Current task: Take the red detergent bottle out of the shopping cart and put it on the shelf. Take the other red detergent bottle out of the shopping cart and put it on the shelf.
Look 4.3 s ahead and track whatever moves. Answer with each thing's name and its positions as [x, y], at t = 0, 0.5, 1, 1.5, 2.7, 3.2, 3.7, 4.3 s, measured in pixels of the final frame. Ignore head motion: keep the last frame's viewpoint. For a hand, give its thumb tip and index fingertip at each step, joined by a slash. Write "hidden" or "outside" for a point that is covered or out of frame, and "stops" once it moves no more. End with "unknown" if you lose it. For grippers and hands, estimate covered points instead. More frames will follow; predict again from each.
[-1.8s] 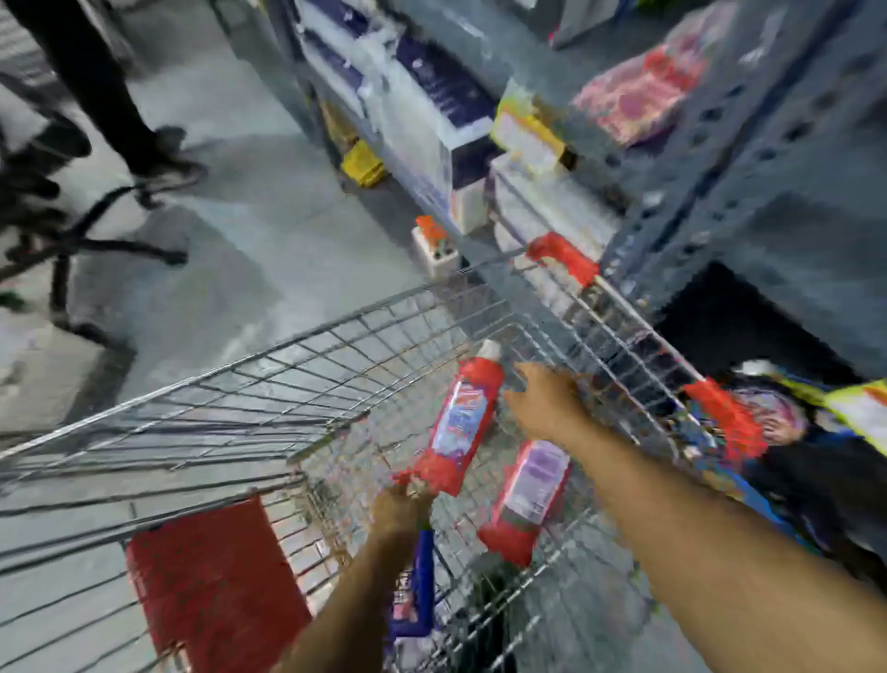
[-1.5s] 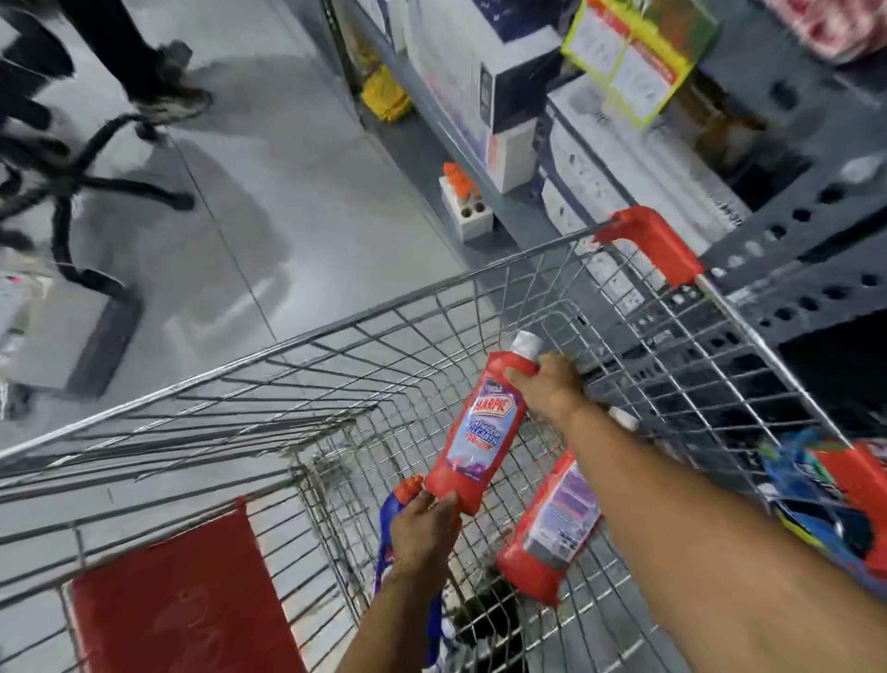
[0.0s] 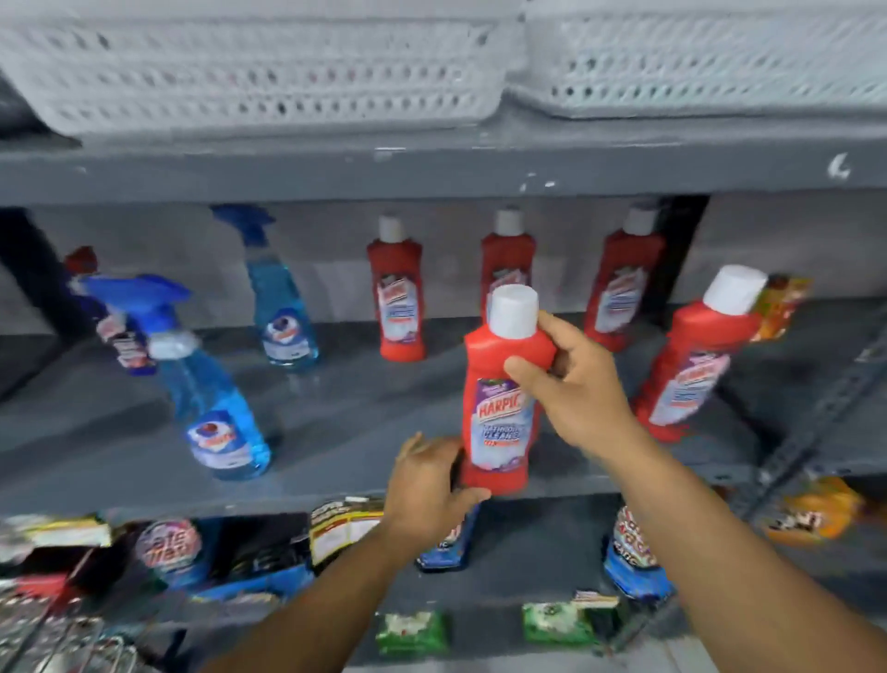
red Harpic bottle with white cap: [502, 401] [544, 375] [557, 386] stops
red Harpic bottle with white cap: outside outside outside outside outside [180, 476] [440, 381] [424, 420]
left hand: [491, 490]/[472, 458] [530, 443]/[514, 412] [124, 616]/[116, 583] outside outside [154, 604]/[166, 559] [425, 451]/[422, 421] [43, 602]/[37, 583]
right hand: [500, 362]/[515, 307] [559, 344]/[568, 296] [328, 480]/[323, 461] outside outside outside/[66, 382] [400, 347]/[426, 307] [159, 455]/[152, 434]

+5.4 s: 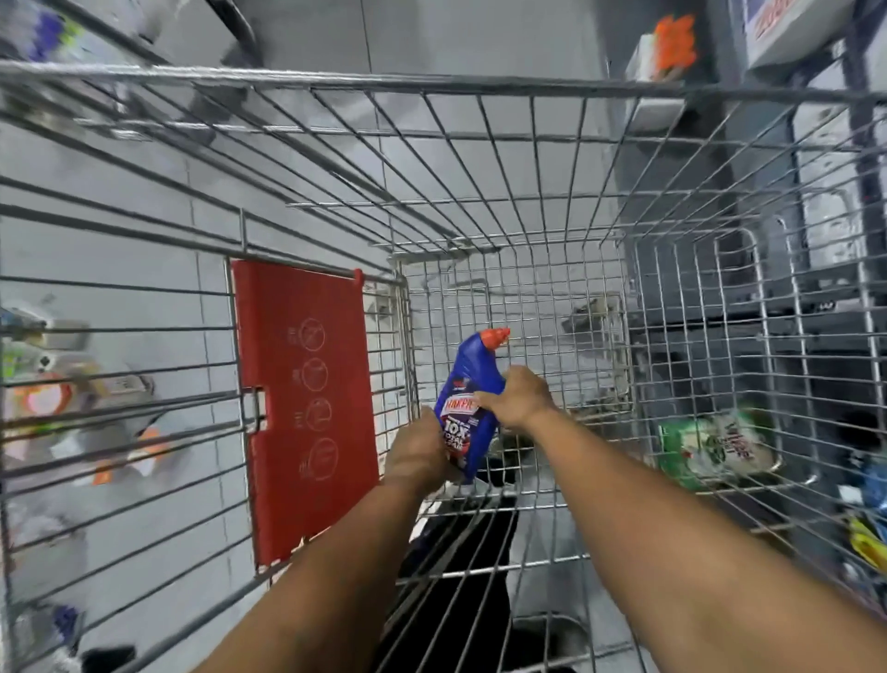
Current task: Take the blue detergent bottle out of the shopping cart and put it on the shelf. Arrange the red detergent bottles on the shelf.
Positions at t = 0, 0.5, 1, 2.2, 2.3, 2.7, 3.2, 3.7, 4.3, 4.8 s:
blue Harpic bottle with orange cap: [468, 407] [574, 372] hidden hidden hidden hidden hidden hidden hidden hidden
left hand: [470, 481]/[442, 431] [554, 495]/[539, 390] unknown
right hand: [467, 398]/[491, 398] [592, 371]/[607, 358] unknown

